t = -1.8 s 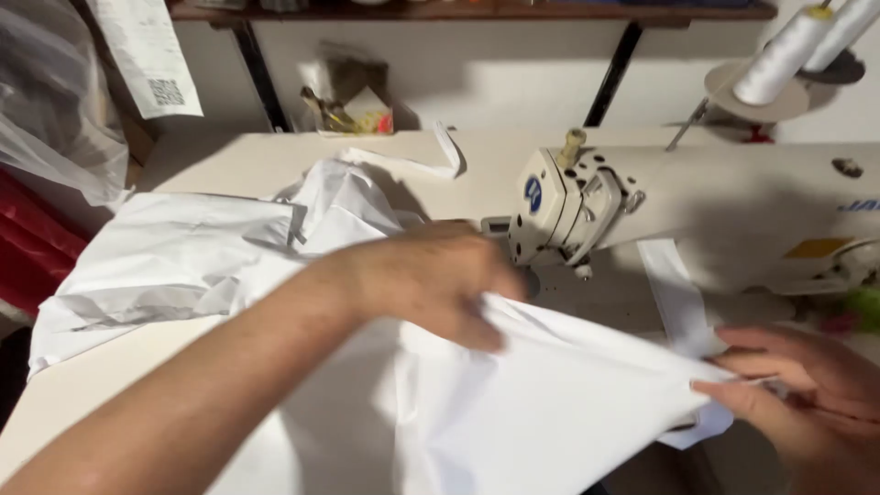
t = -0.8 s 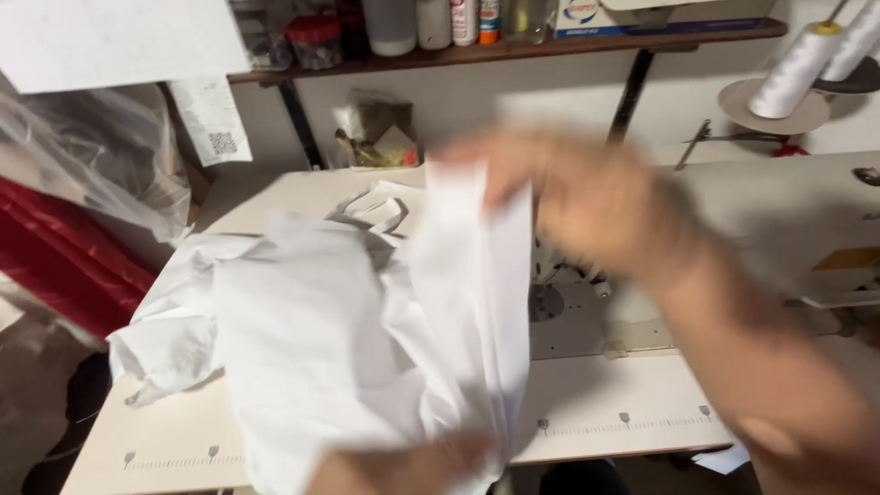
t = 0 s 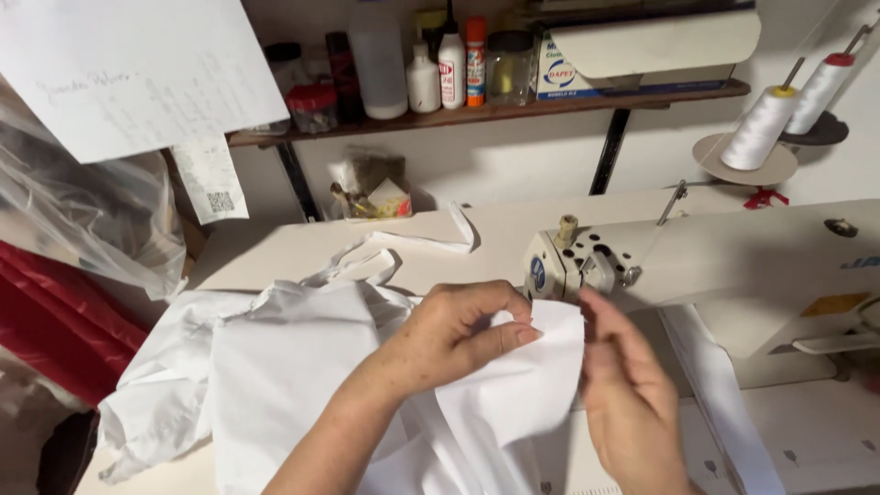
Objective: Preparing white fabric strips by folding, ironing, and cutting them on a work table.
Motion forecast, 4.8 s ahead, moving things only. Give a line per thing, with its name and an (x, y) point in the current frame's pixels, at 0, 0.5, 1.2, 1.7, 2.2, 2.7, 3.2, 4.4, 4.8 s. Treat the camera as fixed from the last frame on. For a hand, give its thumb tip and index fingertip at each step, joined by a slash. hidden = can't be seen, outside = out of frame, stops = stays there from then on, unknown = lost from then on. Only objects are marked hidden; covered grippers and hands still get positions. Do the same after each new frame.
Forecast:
large white fabric garment: (323, 385) (329, 362) (326, 361) (321, 362) (315, 360) (315, 361) (315, 360) (308, 356) (303, 358)
long white fabric strip: hidden (588, 326) (579, 365) (576, 375) (571, 372) (560, 382) (558, 379) (556, 361) (537, 357)
left hand: (534, 336)/(526, 330) (559, 338)/(546, 325) (544, 335)/(545, 331) (539, 332)/(528, 334) (538, 335)/(536, 330) (531, 333)/(516, 333) (530, 326)/(512, 330) (526, 326)/(525, 291) (466, 275)/(468, 266)
right hand: (595, 348)/(588, 298) (575, 381)/(583, 349) (595, 377)/(584, 338) (571, 402)/(563, 369) (579, 379)/(568, 342) (561, 381)/(556, 347) (566, 378)/(567, 334) (554, 373)/(557, 352) (518, 427)/(536, 419)

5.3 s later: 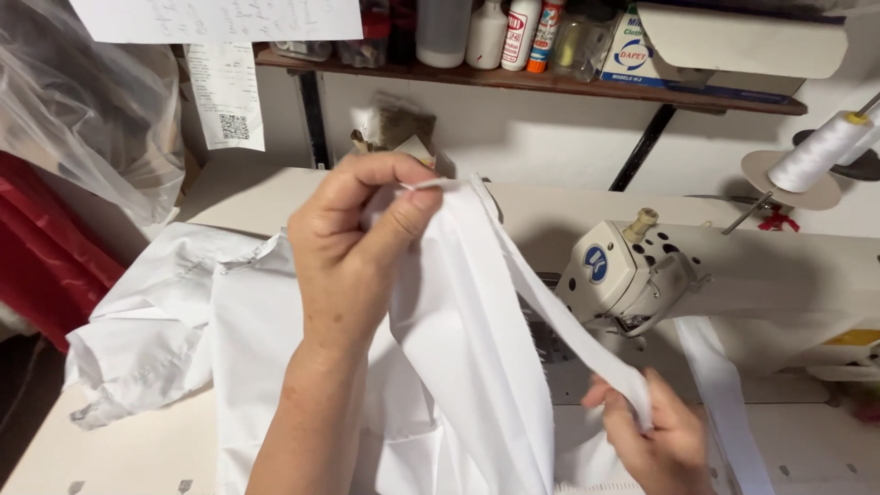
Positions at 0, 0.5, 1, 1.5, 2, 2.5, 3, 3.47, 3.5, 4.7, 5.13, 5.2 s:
large white fabric garment: (385, 357) (417, 362) (413, 331) (387, 361) (315, 350) (288, 328) (294, 330) (304, 331) (305, 330) (310, 325) (292, 328) (290, 328)
long white fabric strip: (571, 327) (558, 308) (566, 277) (534, 362) (542, 349) (507, 297) (506, 293) (537, 301) (538, 300) (541, 314) (539, 323) (539, 323)
left hand: (433, 192)/(421, 179) (493, 70)/(473, 69) (413, 91)/(387, 106) (493, 209)/(481, 193) (501, 223)/(493, 218) (445, 193)/(440, 186) (449, 197)/(444, 192) (455, 202)/(453, 211) (457, 202)/(454, 209) (471, 211)/(467, 211) (475, 211)/(478, 204) (471, 211)/(474, 203)
right hand: (612, 401)/(594, 402) (538, 456)/(529, 439) (475, 471)/(475, 434) outside/(602, 457) (578, 375)/(564, 335) (532, 380)/(559, 340) (535, 373)/(546, 352) (584, 385)/(594, 358) (583, 386)/(593, 360) (580, 396)/(596, 394) unknown

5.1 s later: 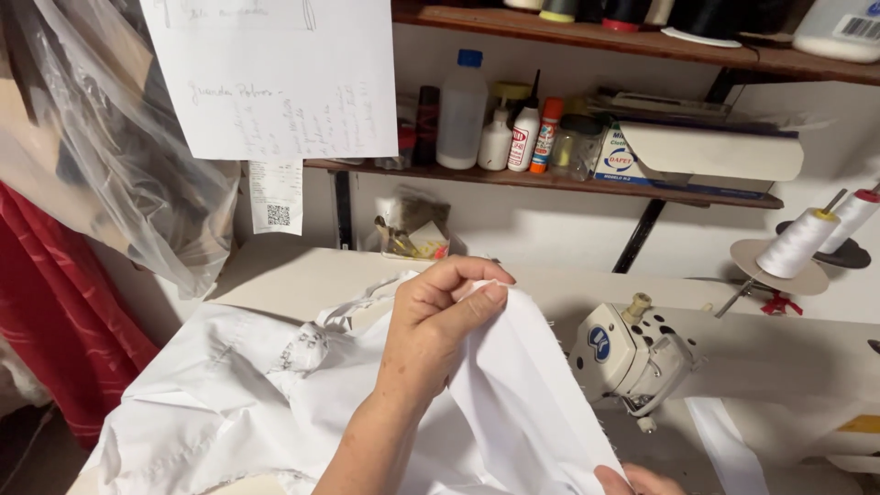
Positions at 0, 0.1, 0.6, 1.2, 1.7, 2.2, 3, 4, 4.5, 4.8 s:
large white fabric garment: (344, 392) (343, 392) (337, 393) (332, 397) (340, 392) (339, 393) (327, 399) (315, 395) stops
left hand: (503, 291)/(505, 285) (500, 291)/(502, 285) (503, 285)/(507, 288) (497, 319)/(510, 299) (531, 352)/(524, 259) (539, 353)/(529, 259) (526, 334)/(517, 303) (500, 324)/(519, 336) (490, 324)/(485, 348) (482, 324)/(492, 346)

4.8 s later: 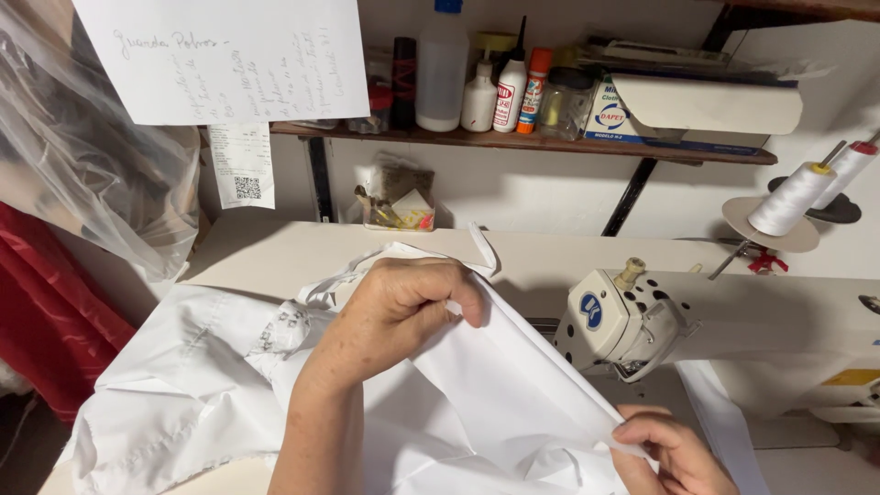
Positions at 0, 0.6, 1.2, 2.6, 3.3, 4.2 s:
large white fabric garment: (282, 382) (281, 382) (287, 379) (418, 386) (417, 401) (412, 399)
long white fabric strip: (553, 357) (564, 373) (560, 368) (556, 375) (533, 352) (533, 355)
left hand: (464, 301)/(475, 325) (480, 295)/(483, 253) (481, 293)/(493, 280) (481, 275)/(488, 240) (437, 229)/(423, 217) (431, 241)/(425, 237)
right hand: (616, 445)/(616, 441) (604, 439)/(626, 411) (604, 437)/(616, 423) (606, 463)/(638, 480) (616, 487)/(622, 492) (631, 489)/(625, 456)

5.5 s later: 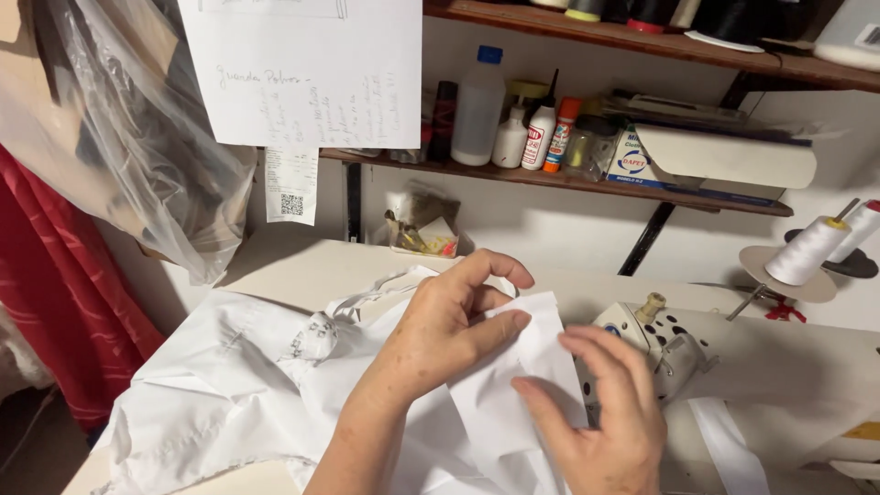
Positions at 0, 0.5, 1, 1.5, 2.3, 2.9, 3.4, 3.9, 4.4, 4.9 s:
large white fabric garment: (330, 385) (320, 388) (318, 386) (333, 386) (482, 404) (490, 403) (403, 365) (396, 392) (389, 419) (389, 413)
long white fabric strip: (557, 364) (561, 405) (554, 412) (559, 382) (541, 373) (510, 369) (409, 286) (384, 455) outside outside
left hand: (521, 321)/(523, 293) (534, 349)/(534, 304) (530, 342)/(533, 301) (531, 316)/(526, 286) (475, 261)/(450, 230) (419, 231)/(412, 224) unknown
right hand: (525, 374)/(567, 337) (553, 342)/(561, 340) (545, 359)/(555, 325) (553, 416)/(559, 378) outside outside outside outside outside outside

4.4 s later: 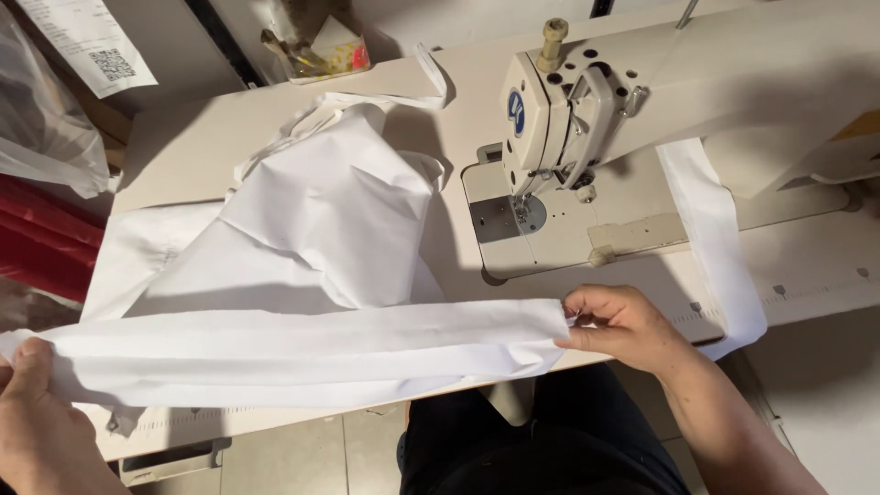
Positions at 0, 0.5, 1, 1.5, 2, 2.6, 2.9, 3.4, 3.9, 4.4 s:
long white fabric strip: (316, 330) (320, 336) (333, 342) (341, 330) (341, 307) (365, 213) (309, 282) (334, 359) (318, 361) (317, 361)
left hand: (31, 339)/(30, 348) (81, 340)/(59, 338) (286, 377)/(244, 323) (292, 340)/(293, 333) (303, 291)/(310, 271) (342, 259)/(281, 166) (164, 273)/(95, 222) (239, 294)/(165, 288) (545, 342)/(548, 335) (534, 340)/(540, 339)
right hand: (560, 339)/(565, 325) (556, 354)/(556, 294) (563, 318)/(552, 314) (565, 313)/(556, 325) (567, 283)/(568, 238) (537, 297)/(549, 324) (552, 307)/(558, 320) (558, 310)/(542, 289) (559, 307)/(549, 280) (558, 312)/(547, 282)

